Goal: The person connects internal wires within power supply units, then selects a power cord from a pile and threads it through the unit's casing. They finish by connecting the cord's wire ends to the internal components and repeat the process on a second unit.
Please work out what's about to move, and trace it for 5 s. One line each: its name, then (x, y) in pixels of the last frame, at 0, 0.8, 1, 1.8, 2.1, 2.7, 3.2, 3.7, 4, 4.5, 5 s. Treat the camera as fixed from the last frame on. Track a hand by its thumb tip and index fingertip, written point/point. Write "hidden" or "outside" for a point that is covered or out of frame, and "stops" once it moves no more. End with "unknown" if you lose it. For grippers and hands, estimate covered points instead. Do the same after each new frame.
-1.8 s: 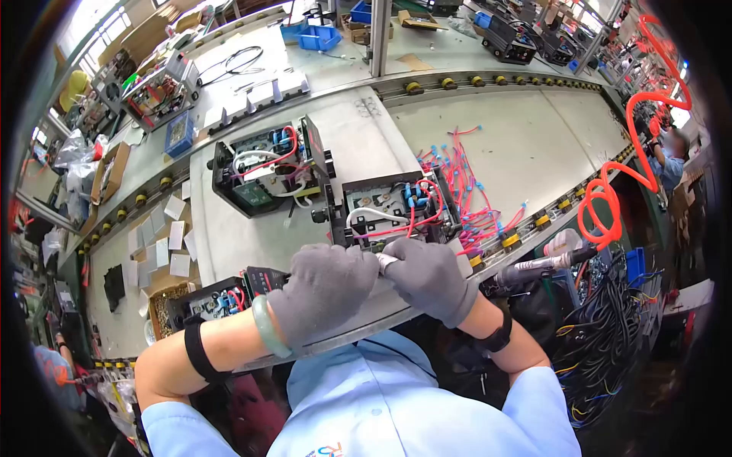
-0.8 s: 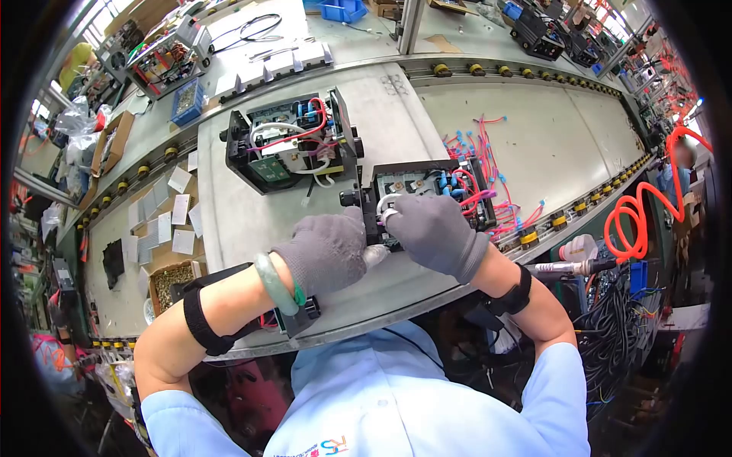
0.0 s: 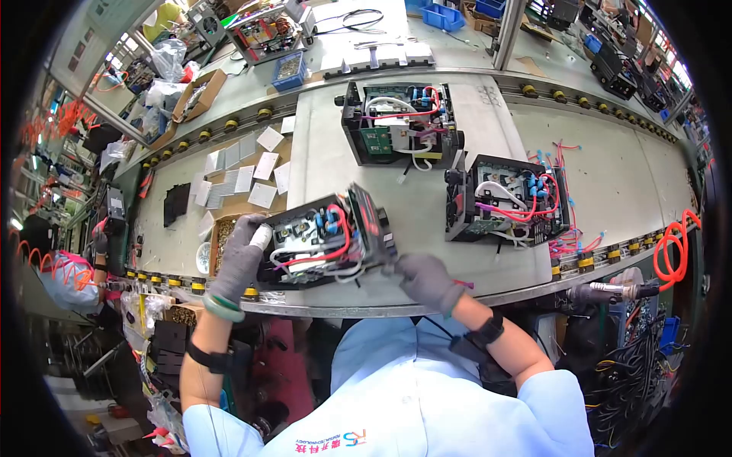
black open power supply unit: (323, 240) (334, 223) (334, 223) (332, 239) (332, 239) (328, 244) (333, 241) (329, 240) (330, 239) (334, 241) (338, 238)
red wire with blue connector: (460, 283) (403, 318) (406, 320) (439, 231) (427, 231) (416, 231) (418, 222) (437, 224) (435, 226) (440, 233) (431, 217)
left hand: (265, 228)/(264, 218) (395, 283)/(389, 268) (382, 301)/(389, 288) (333, 199)/(334, 190) (336, 199)/(335, 189) (341, 202)/(331, 179) (344, 207)/(343, 197) (342, 202)/(338, 190) (349, 219)/(344, 191) (332, 207)/(338, 190) (329, 209)/(330, 182)
right hand: (392, 277)/(386, 271) (420, 204)/(361, 221) (384, 225)/(351, 240) (348, 225)/(364, 232) (343, 223)/(361, 233) (347, 226)/(360, 234) (353, 232)/(358, 233) (351, 229)/(366, 232) (353, 230)/(361, 232) (346, 229)/(363, 234) (340, 223)/(359, 228)

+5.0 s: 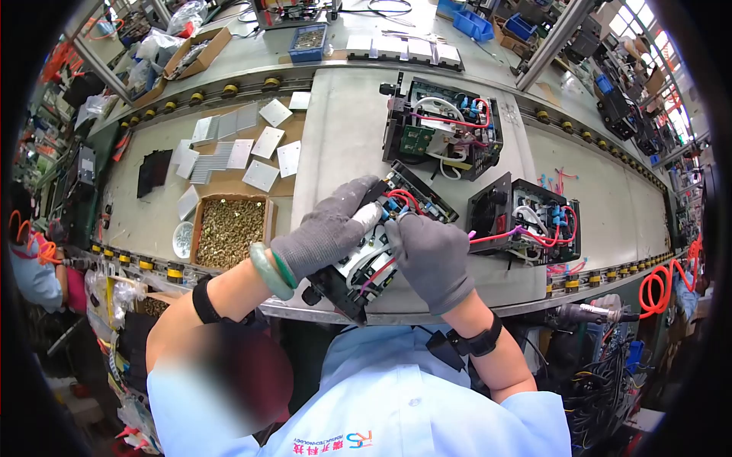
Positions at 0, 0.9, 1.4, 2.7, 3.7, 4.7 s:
black open power supply unit: (375, 242) (379, 245) (390, 244) (359, 229) (356, 242) (357, 247)
red wire with blue connector: (489, 238) (496, 246) (423, 262) (423, 239) (363, 277) (363, 277)
red wire with blue connector: hidden hidden hidden hidden (474, 269) (526, 224)
left hand: (373, 210)/(370, 177) (401, 216)/(378, 184) (389, 309)/(341, 261) (331, 312)/(289, 224) (312, 297)/(300, 241) (427, 78)/(420, 54)
right hand: (387, 229)/(408, 236) (404, 230)/(416, 234) (452, 316)/(427, 303) (351, 276)/(347, 272) (494, 160)/(445, 146) (523, 196)/(505, 200)

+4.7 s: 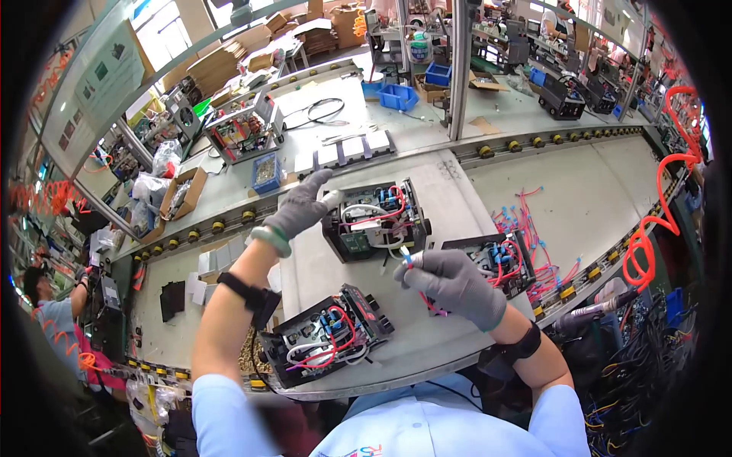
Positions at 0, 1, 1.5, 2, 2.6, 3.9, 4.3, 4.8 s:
black open power supply unit: (375, 221) (372, 234) (369, 235) (372, 238) (367, 239) (366, 236) (369, 235) (366, 224)
red wire with blue connector: (421, 291) (423, 229) (416, 238) (422, 252) (419, 252) (419, 259) (421, 267) (382, 233)
left hand: (338, 194)/(330, 173) (375, 231)/(383, 221) (359, 230)/(366, 227) (363, 209)/(366, 202) (374, 200)/(369, 202) (378, 213)/(366, 221) (376, 209)/(369, 203) (356, 248)/(361, 237)
right hand: (407, 272)/(398, 279) (396, 198)/(397, 200) (390, 212)/(390, 212) (390, 226)/(395, 233) (383, 222)/(390, 231) (383, 225)/(391, 230) (383, 225)/(390, 229) (403, 250)/(377, 248)

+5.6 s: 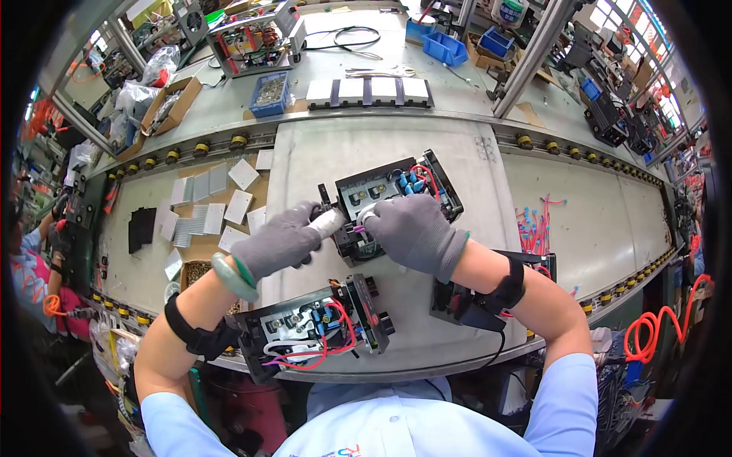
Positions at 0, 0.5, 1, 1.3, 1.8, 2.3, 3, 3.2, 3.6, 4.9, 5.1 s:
black open power supply unit: (486, 290) (486, 290) (486, 290) (486, 290) (486, 290) (486, 290) (496, 286) (489, 279) (493, 280) (497, 267) (497, 267)
black open power supply unit: (391, 206) (392, 206) (374, 197) (375, 198) (375, 198) (375, 198) (371, 182) stops
left hand: (340, 218)/(323, 230) (344, 214)/(332, 223) (321, 181)/(317, 189) (318, 170)/(309, 153) (229, 304)/(232, 278) (380, 222)/(406, 195) (516, 336)/(544, 306) (517, 313)/(530, 301) (515, 313)/(538, 298) (250, 380)/(230, 352) (288, 375)/(264, 347)
right hand: (381, 227)/(381, 226) (369, 234)/(370, 230) (462, 168)/(457, 161) (516, 252)/(514, 241) (514, 321)/(511, 309) (528, 381)/(524, 372) (498, 379)/(495, 369) (498, 389)/(497, 379) (481, 389)/(478, 381) (403, 377)/(399, 364) (389, 327)/(395, 301)

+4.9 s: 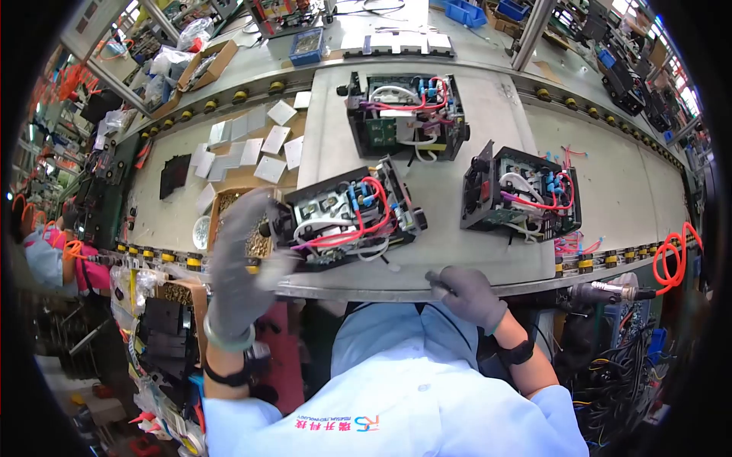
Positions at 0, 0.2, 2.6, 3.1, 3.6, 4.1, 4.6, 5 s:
black open power supply unit: (345, 217) (343, 217) (377, 231) stops
bundle of black power cords: hidden hidden (623, 360) (622, 358) (629, 329) (646, 363) (692, 259) (285, 111)
left hand: (276, 251)/(263, 203) (313, 290)/(292, 261) (269, 188)/(272, 157) (252, 191)/(282, 152) (293, 188)/(309, 159) (275, 175)/(299, 138) (567, 332)/(591, 228) (411, 240)/(403, 174)
right hand: (434, 289)/(430, 275) (420, 230)/(426, 202) (638, 350)/(633, 356) (633, 351)/(633, 358) (625, 329)/(630, 335) (652, 359)/(654, 354) (649, 356)/(668, 314) (352, 248)/(384, 119)

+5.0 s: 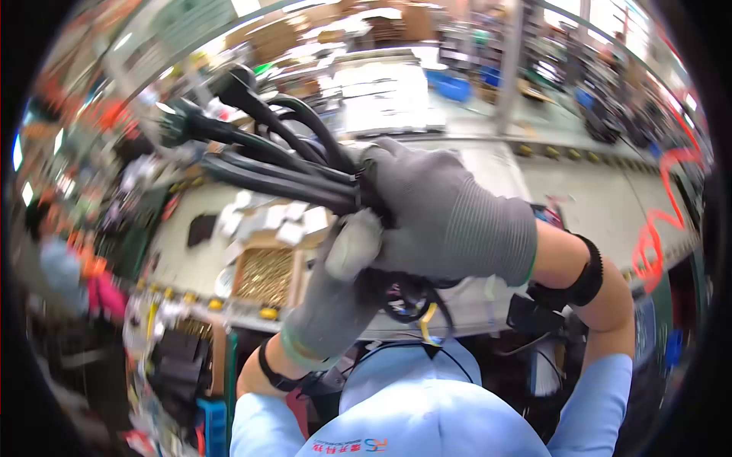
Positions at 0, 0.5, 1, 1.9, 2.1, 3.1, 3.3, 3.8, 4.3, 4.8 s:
bundle of black power cords: (326, 177) (231, 192) (301, 179) (323, 226) (325, 225) (274, 224) stops
left hand: (387, 243)/(384, 213) (192, 190)/(226, 169) (280, 170)/(308, 167) (327, 238)/(342, 224) (337, 260)/(346, 265) (274, 212)/(287, 207) (252, 220)/(267, 221) (270, 226)/(277, 218) (281, 212)/(287, 210) (295, 226)/(301, 222)
right hand: (355, 244)/(371, 182) (303, 275)/(285, 250) (411, 193)/(406, 191) (382, 237)/(376, 228) (385, 220)/(391, 220) (294, 188)/(282, 152) (278, 211)/(264, 184) (277, 215)/(270, 202) (297, 209)/(292, 201) (307, 216)/(303, 212)

